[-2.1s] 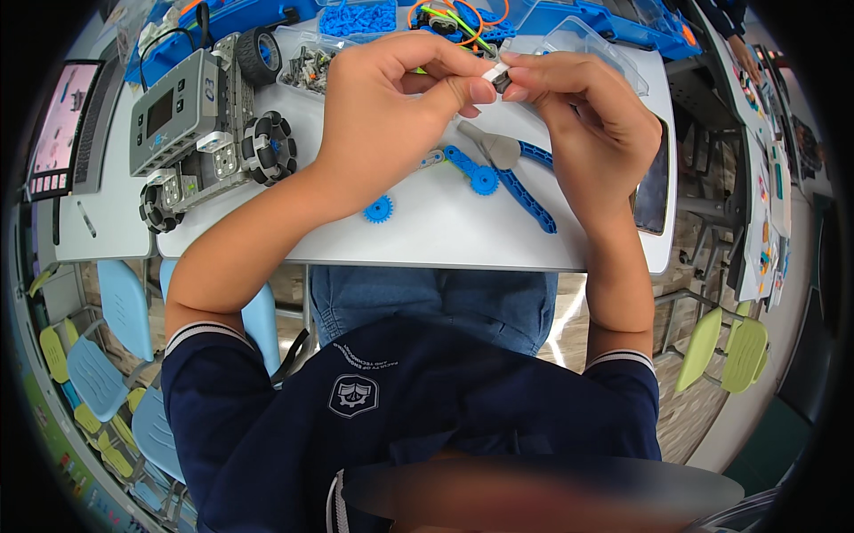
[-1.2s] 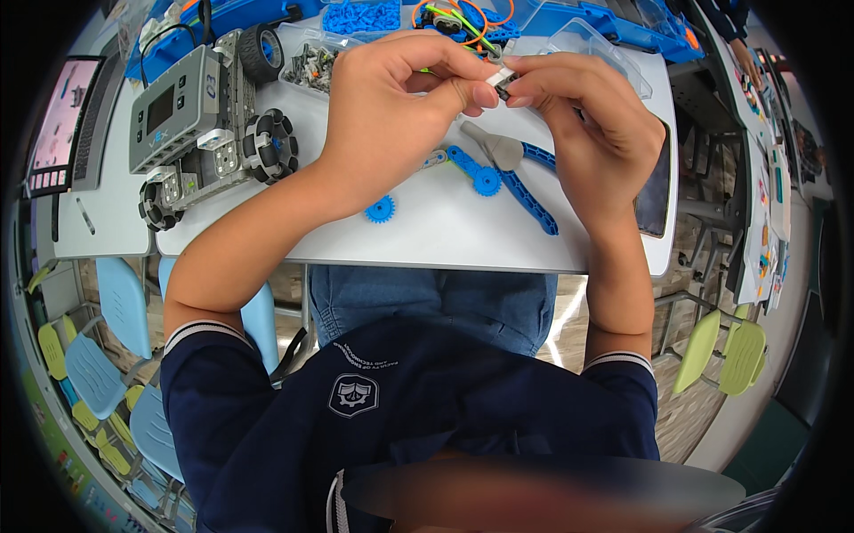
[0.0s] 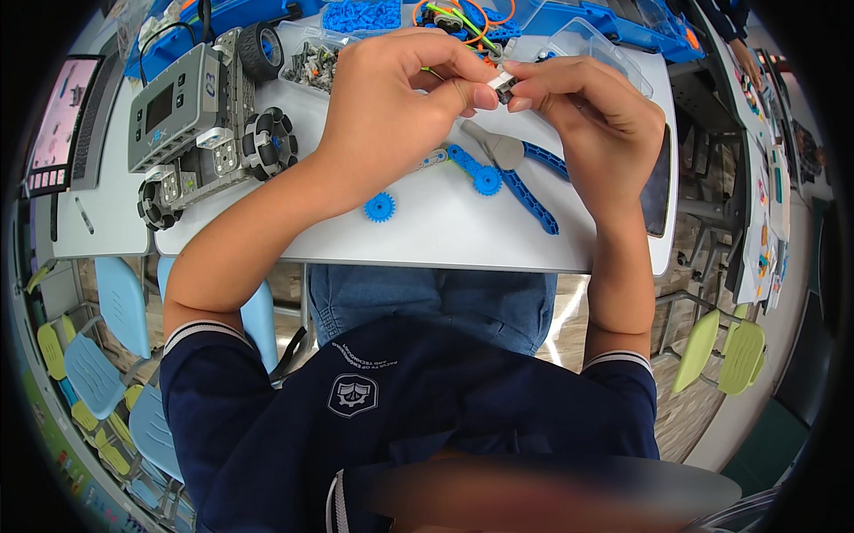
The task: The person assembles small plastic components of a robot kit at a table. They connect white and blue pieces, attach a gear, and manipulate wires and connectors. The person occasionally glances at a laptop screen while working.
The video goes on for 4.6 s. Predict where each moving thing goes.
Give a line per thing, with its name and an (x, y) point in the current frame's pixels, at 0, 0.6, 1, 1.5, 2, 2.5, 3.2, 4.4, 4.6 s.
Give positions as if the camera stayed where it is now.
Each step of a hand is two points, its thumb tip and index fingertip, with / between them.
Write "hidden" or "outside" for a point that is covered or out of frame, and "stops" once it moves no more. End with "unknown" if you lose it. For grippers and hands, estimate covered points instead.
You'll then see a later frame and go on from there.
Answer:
left hand: (479, 92)/(489, 82) (483, 94)/(485, 88) (469, 91)/(481, 87) (459, 87)/(478, 85) (464, 85)/(477, 81) (459, 84)/(474, 87) (469, 81)/(480, 76) (496, 92)/(495, 72) (486, 88)/(494, 74)
right hand: (539, 82)/(527, 91) (534, 86)/(520, 86) (519, 84)/(516, 86) (513, 83)/(515, 89) (509, 80)/(498, 56) (506, 84)/(484, 63) (516, 82)/(492, 54) (519, 88)/(502, 62) (520, 88)/(501, 57)

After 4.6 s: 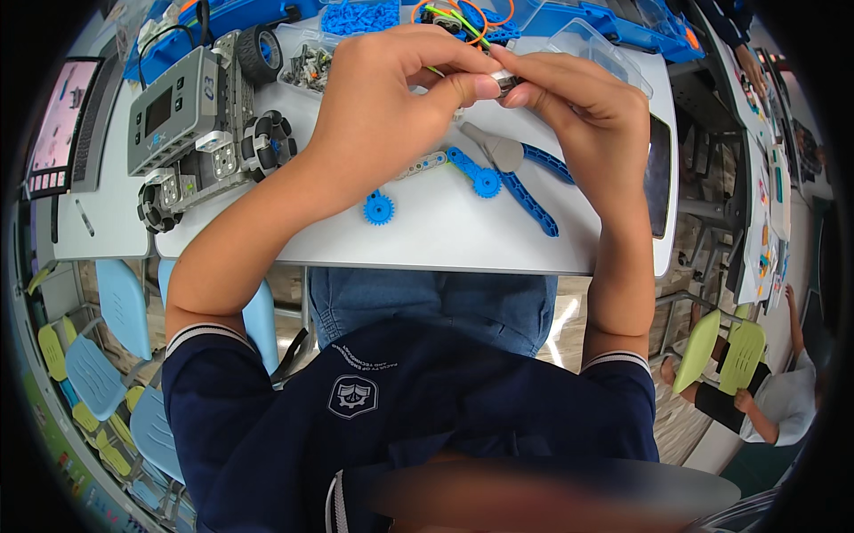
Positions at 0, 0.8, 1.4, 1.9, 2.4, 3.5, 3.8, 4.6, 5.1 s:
small white plastic connector: (502, 76) (505, 59) (499, 73) (506, 73) (512, 36) (469, 193) (468, 196) stops
small dark gray connector pin: (510, 84) (506, 76) (499, 89) (511, 82) hidden (469, 207) (469, 207) hidden hidden
left hand: (485, 83)/(493, 69) (493, 78)/(494, 56) (479, 86)/(490, 72) (484, 86)/(498, 71) (495, 56)/(503, 22) (449, 200)/(485, 146) (451, 204)/(475, 156) (450, 219)/(461, 182) (448, 210)/(461, 184)
right hand: (519, 83)/(500, 52) (525, 68)/(514, 58) (524, 83)/(518, 83) (513, 78)/(512, 59) (546, 125)/(550, 111) (493, 200)/(496, 182) (487, 192)/(493, 188) (485, 195)/(491, 194) (490, 207)/(487, 180)

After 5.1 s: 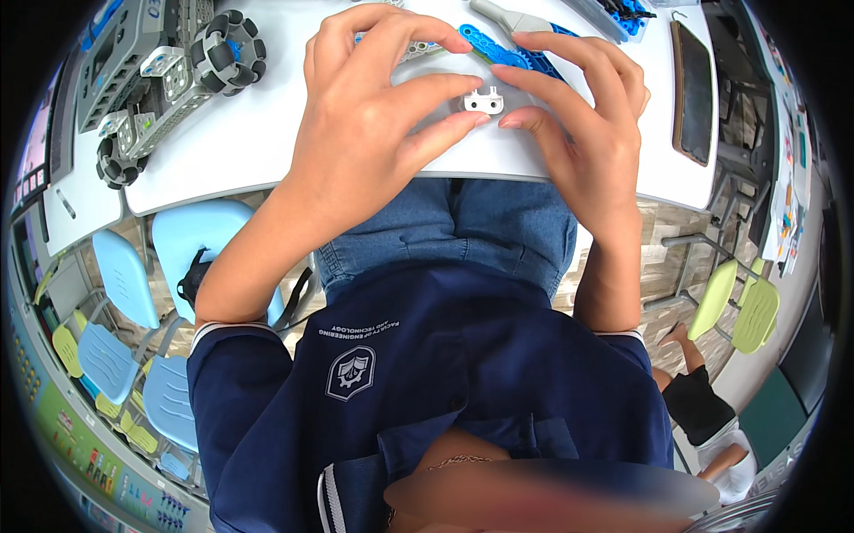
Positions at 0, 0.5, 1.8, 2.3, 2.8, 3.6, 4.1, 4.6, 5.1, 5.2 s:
small white plastic connector: (483, 103) (485, 103) (535, 99) (504, 109) (487, 119) (487, 119) (484, 109) (472, 109) stops
small dark gray connector pin: hidden hidden (487, 109) (483, 118) (483, 118) (483, 118) (483, 118) (493, 115) (504, 105) (508, 99)
left hand: (459, 116)/(476, 80) (461, 116)/(475, 83) (470, 120)/(480, 100) (461, 136)/(477, 85) (459, 131)/(481, 92) (465, 128)/(473, 103) (455, 119)/(465, 90) (439, 122)/(448, 113) (442, 135)/(449, 112) (444, 136)/(449, 102)
right hand: (512, 113)/(509, 79) (508, 113)/(502, 84) (547, 116)/(555, 90) (525, 124)/(524, 96) (506, 132)/(510, 107) (506, 128)/(508, 110) (517, 135)/(520, 100) (507, 124)/(509, 109) (522, 117)/(525, 100) (527, 108)/(528, 92)

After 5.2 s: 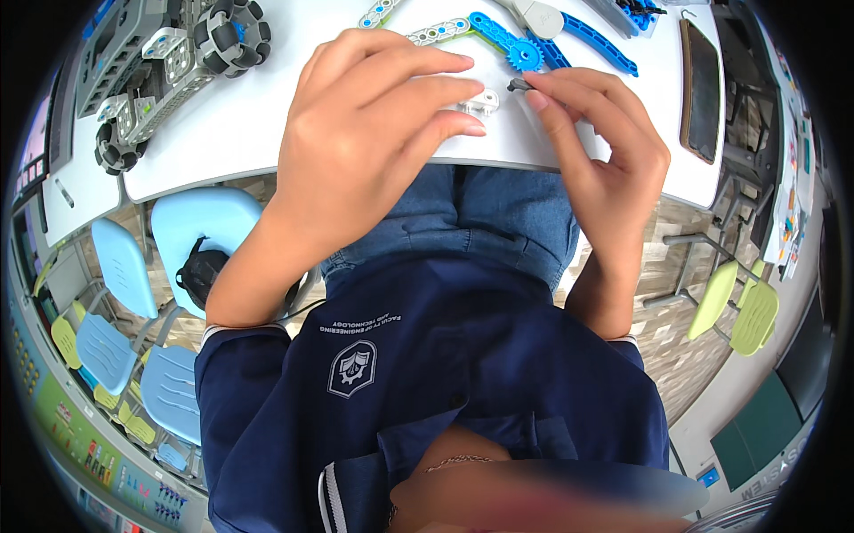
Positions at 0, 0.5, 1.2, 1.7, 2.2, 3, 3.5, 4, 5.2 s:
small dark gray connector pin: (519, 87) (545, 81) (503, 108) (497, 112) (500, 107) (504, 107) (502, 108) (501, 109) (512, 94)
left hand: (453, 122)/(460, 87) (479, 124)/(501, 61) (481, 124)/(501, 55) (475, 116)/(477, 53) (473, 113)/(467, 66) (483, 115)/(465, 68) (487, 117)/(465, 68) (485, 109)/(463, 67) (486, 112)/(458, 80)
right hand: (538, 97)/(539, 81) (553, 104)/(542, 67) (514, 116)/(508, 91) (520, 118)/(509, 107) (533, 112)/(519, 88) (528, 105)/(554, 83) (525, 109)/(550, 95) (526, 97)/(539, 97) (533, 106)/(520, 99)

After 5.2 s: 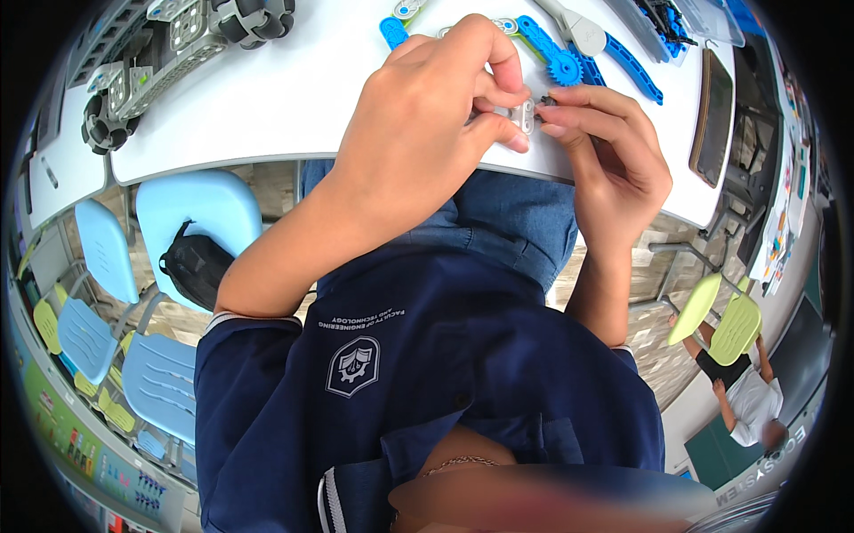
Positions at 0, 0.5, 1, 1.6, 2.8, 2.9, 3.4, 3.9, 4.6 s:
small dark gray connector pin: (546, 103) (534, 115) stops
right hand: (559, 115)/(551, 108) (552, 116)/(551, 125) (547, 114)/(548, 126) (550, 116)/(553, 126) (549, 122)/(550, 129) (556, 120)/(551, 129) (561, 128)/(550, 127) (557, 124)/(550, 125) (527, 137)/(538, 127)

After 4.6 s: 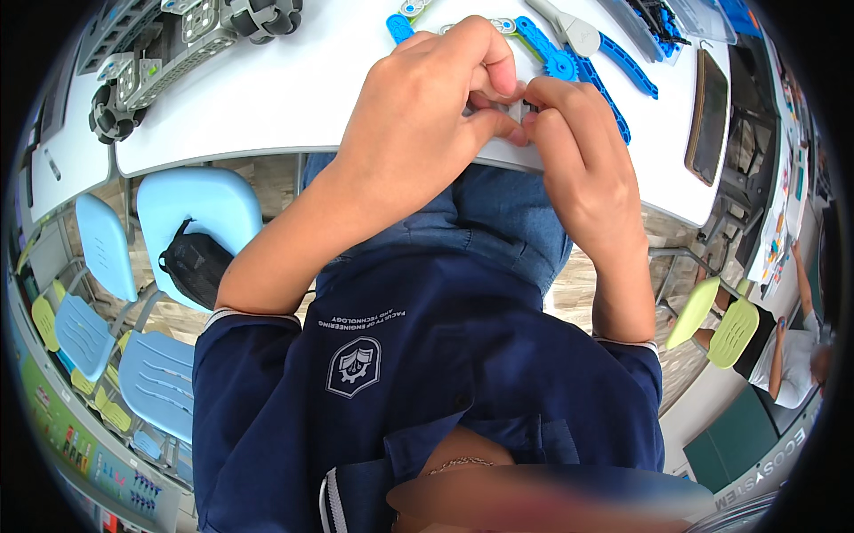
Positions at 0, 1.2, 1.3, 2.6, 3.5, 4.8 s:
small dark gray connector pin: (530, 109) (534, 126) (535, 127) hidden (528, 120) hidden
left hand: (508, 111)/(490, 80) (519, 130)/(497, 92) (519, 129)/(497, 91) (503, 97)/(510, 79) (497, 92)/(503, 72) (502, 91)/(509, 65)
right hand: (525, 134)/(536, 124) (569, 122)/(548, 108) (566, 123)/(547, 109) (541, 138)/(550, 133) (557, 117)/(542, 94) (527, 113)/(533, 104)

